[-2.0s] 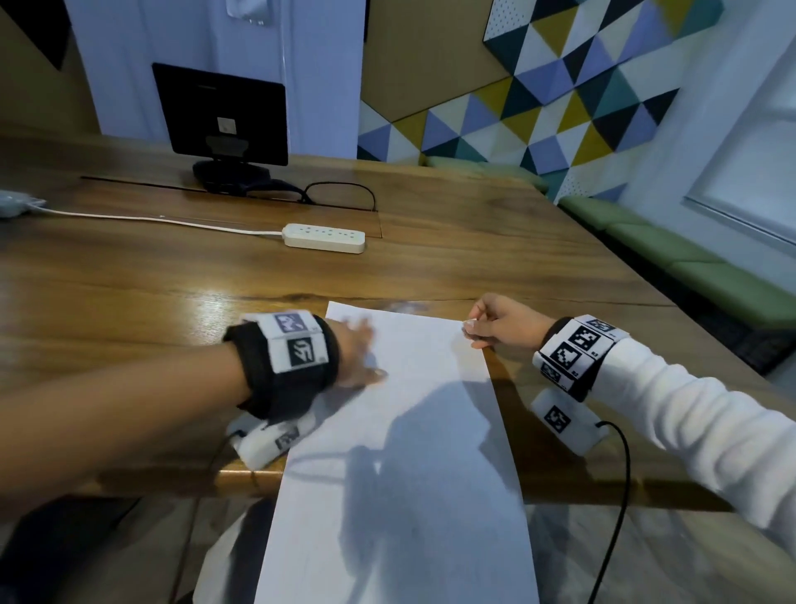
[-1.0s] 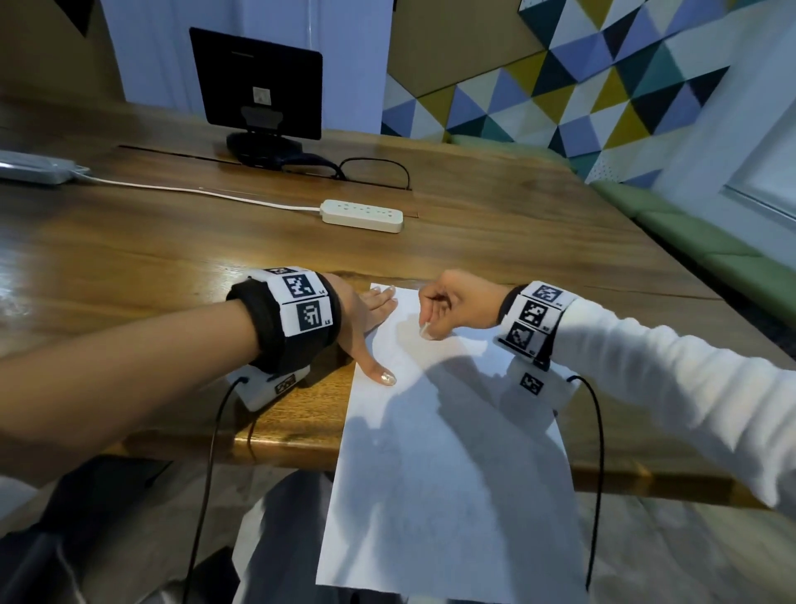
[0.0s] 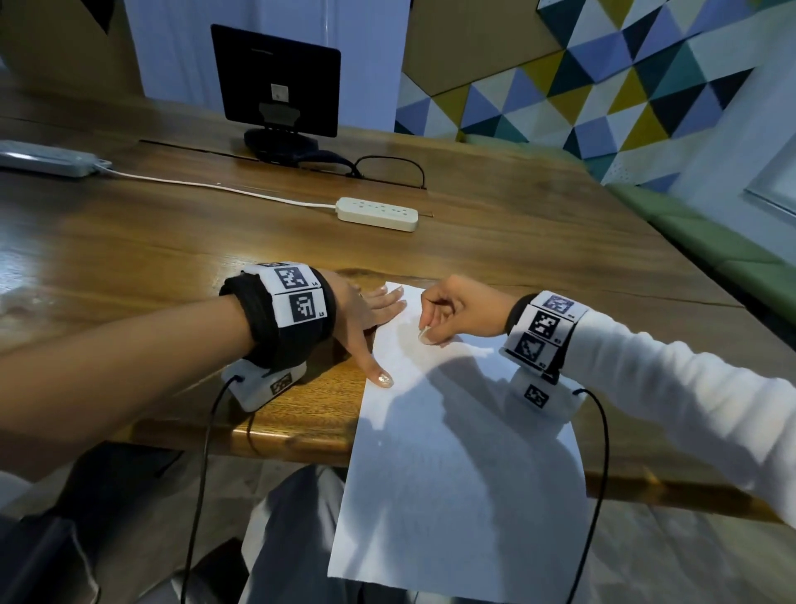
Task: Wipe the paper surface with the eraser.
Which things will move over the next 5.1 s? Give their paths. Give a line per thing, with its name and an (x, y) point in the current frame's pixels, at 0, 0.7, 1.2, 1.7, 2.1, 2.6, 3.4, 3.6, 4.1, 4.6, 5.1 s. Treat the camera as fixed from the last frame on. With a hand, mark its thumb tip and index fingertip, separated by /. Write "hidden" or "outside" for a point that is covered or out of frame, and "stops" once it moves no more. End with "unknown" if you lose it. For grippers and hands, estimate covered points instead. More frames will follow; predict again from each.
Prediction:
small white eraser: (424, 334) (406, 348) (395, 360) (383, 340) (386, 338) (390, 355) (488, 320) (451, 329) (427, 346) (410, 330) (396, 336)
left hand: (383, 381)/(404, 299) (380, 386)/(403, 296) (378, 387)/(399, 302) (385, 385)/(384, 319) (384, 389)/(393, 308) (380, 388)/(395, 304) (419, 362)/(400, 313) (404, 365)/(399, 280) (377, 386)/(391, 297) stops
right hand: (424, 343)/(427, 332) (404, 354)/(406, 344) (394, 361)/(394, 352) (382, 346)/(383, 337) (384, 346)/(387, 335) (391, 359)/(393, 350) (482, 318)/(490, 315) (451, 332)/(450, 324) (427, 352)/(429, 344) (411, 337)/(412, 327) (397, 340)/(394, 331)

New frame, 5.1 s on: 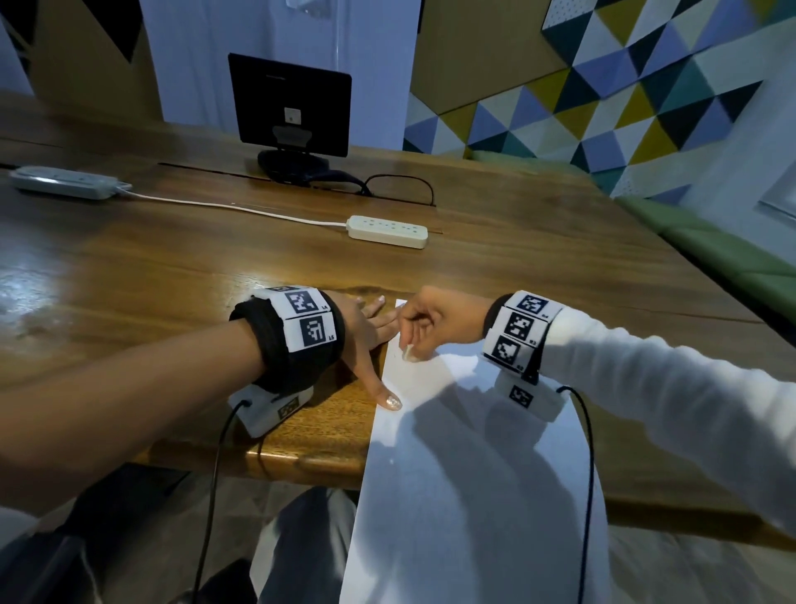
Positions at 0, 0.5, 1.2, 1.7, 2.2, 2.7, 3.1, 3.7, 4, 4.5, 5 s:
white paper sheet: (473, 445) (473, 445) (473, 445) (473, 445) (473, 445) (473, 445) (473, 445) (473, 445) (473, 445) (473, 445) (479, 426)
small white eraser: (407, 354) (403, 364) (401, 354) (493, 336) (499, 331) (475, 320) (473, 319) (535, 311) (538, 317) (536, 325) (446, 332)
left hand: (389, 403)/(402, 317) (390, 403)/(402, 319) (389, 404)/(401, 318) (466, 450)/(488, 381) (449, 410)/(468, 357) (438, 386)/(443, 315) (436, 387)/(443, 316) (485, 386)/(482, 326) (489, 346)/(437, 344) (379, 375)/(378, 316) (398, 466)/(456, 439)
right hand: (408, 359)/(405, 349) (401, 368)/(401, 358) (401, 362)/(403, 351) (490, 337)/(500, 333) (497, 332)/(504, 329) (478, 326)/(480, 320) (479, 324)/(477, 320) (532, 311)/(545, 306) (534, 317)/(548, 312) (532, 318)/(544, 315) (447, 334)/(448, 326)

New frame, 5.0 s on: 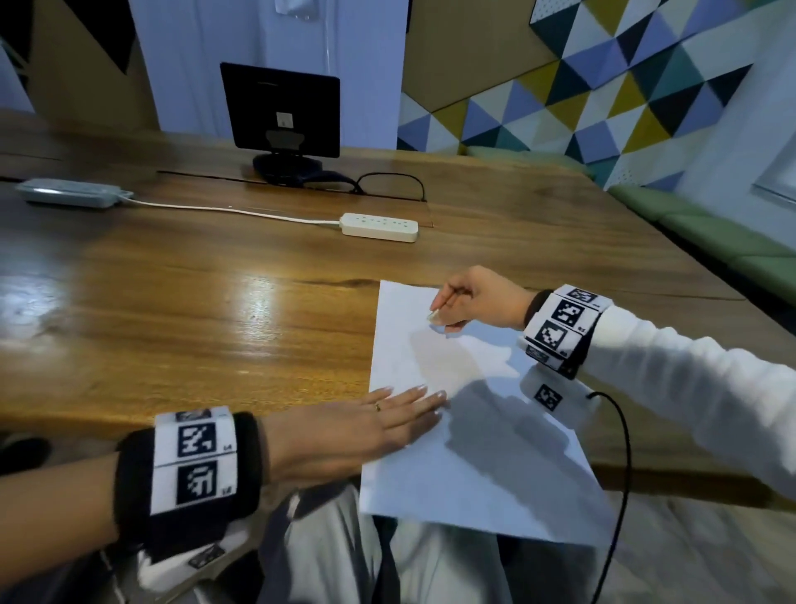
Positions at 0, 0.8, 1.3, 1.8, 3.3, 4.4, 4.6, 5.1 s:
small white eraser: (434, 318) (410, 339) (401, 337) (394, 330) (382, 366) (406, 366) (405, 339) (412, 353)
left hand: (390, 439)/(444, 413) (384, 393)/(387, 309) (388, 395)/(399, 311) (395, 386)/(397, 307) (383, 414)/(386, 369) (376, 402)/(406, 315) (377, 405)/(404, 313) (374, 402)/(403, 307)
right hand: (435, 319)/(436, 312) (413, 343)/(415, 333) (404, 341)/(405, 333) (402, 333)/(401, 328) (388, 364)/(391, 359) (412, 363)/(407, 359) (413, 339)/(408, 337) (417, 353)/(416, 348)

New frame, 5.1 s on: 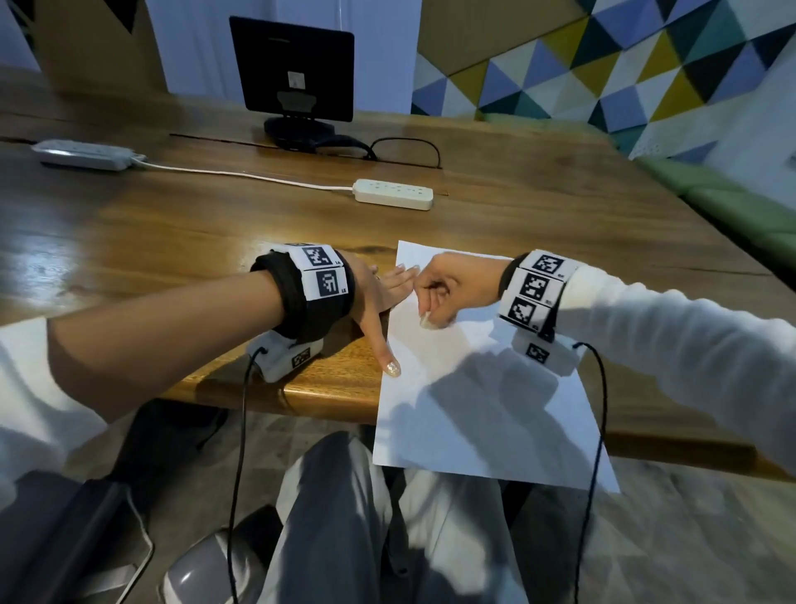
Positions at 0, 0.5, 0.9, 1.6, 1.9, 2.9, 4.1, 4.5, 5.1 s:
small white eraser: (425, 320) (433, 321) (437, 320) (442, 307) (441, 301) (449, 302) (463, 317) (465, 304) (456, 314)
left hand: (387, 367)/(416, 275) (385, 368)/(415, 274) (384, 368)/(415, 274) (384, 368)/(416, 275) (421, 348)/(429, 271) stops
right hand: (430, 320)/(429, 315) (438, 322)/(435, 318) (439, 324)/(440, 317) (444, 313)/(446, 305) (444, 306)/(445, 299) (452, 305)/(451, 300) (467, 321)/(467, 315) (469, 310)/(467, 305) (459, 321)/(459, 313)

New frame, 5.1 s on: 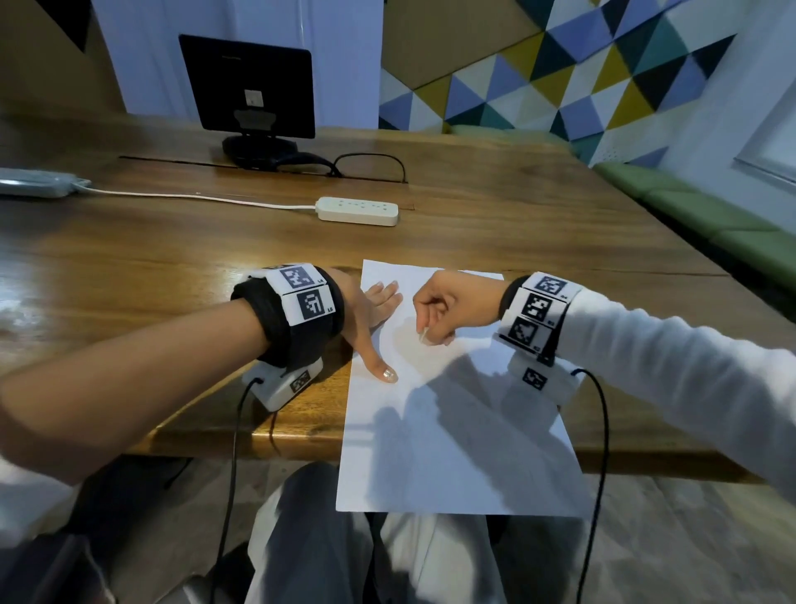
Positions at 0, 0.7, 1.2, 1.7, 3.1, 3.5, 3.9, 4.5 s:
small white eraser: (424, 335) (411, 329) (480, 298) (480, 309) (449, 333) (447, 324) (458, 338) (458, 323)
left hand: (385, 377)/(395, 290) (387, 376)/(395, 290) (497, 418)/(507, 352) (456, 393)/(460, 339) (425, 378)/(423, 292) stops
right hand: (427, 342)/(427, 334) (413, 332)/(412, 327) (477, 296)/(486, 296) (479, 313)/(480, 305) (449, 337)/(451, 331) (449, 328)/(449, 323) (459, 342)/(459, 335) (458, 328)/(461, 322)

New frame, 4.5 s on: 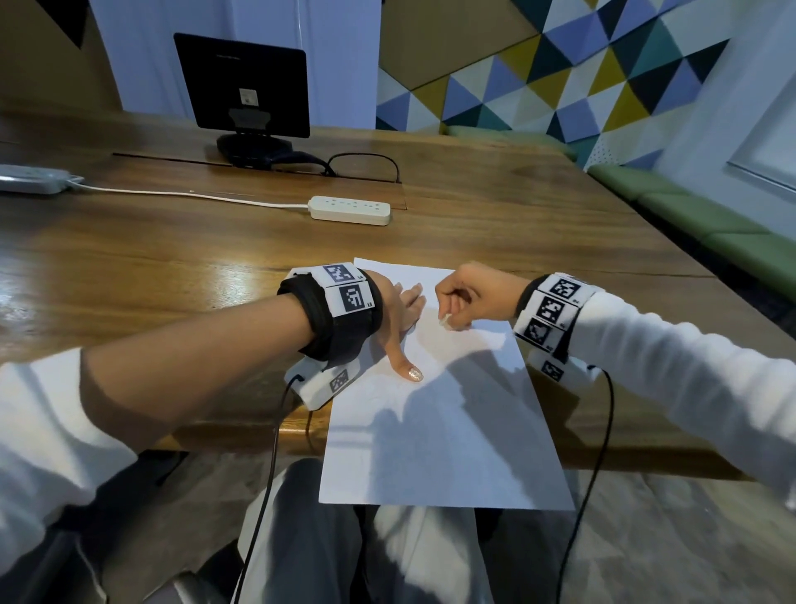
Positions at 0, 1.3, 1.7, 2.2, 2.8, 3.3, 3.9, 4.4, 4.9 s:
small white eraser: (445, 321) (425, 323) (459, 318) (460, 321) (461, 320) (471, 331) (483, 336) (488, 339) (492, 319)
left hand: (412, 375)/(418, 291) (414, 376)/(422, 295) (442, 360)/(419, 293) (445, 360)/(430, 290) (445, 364)/(439, 290) (445, 365)/(447, 293) (443, 365)/(458, 295) (440, 364)/(469, 296) (440, 363)/(468, 297)
right hand: (445, 326)/(448, 320) (425, 328)/(425, 322) (464, 319)/(459, 314) (463, 327)/(462, 320) (466, 324)/(467, 318) (472, 333)/(473, 328) (484, 338)/(485, 333) (488, 342)/(489, 336) (496, 324)/(493, 320)

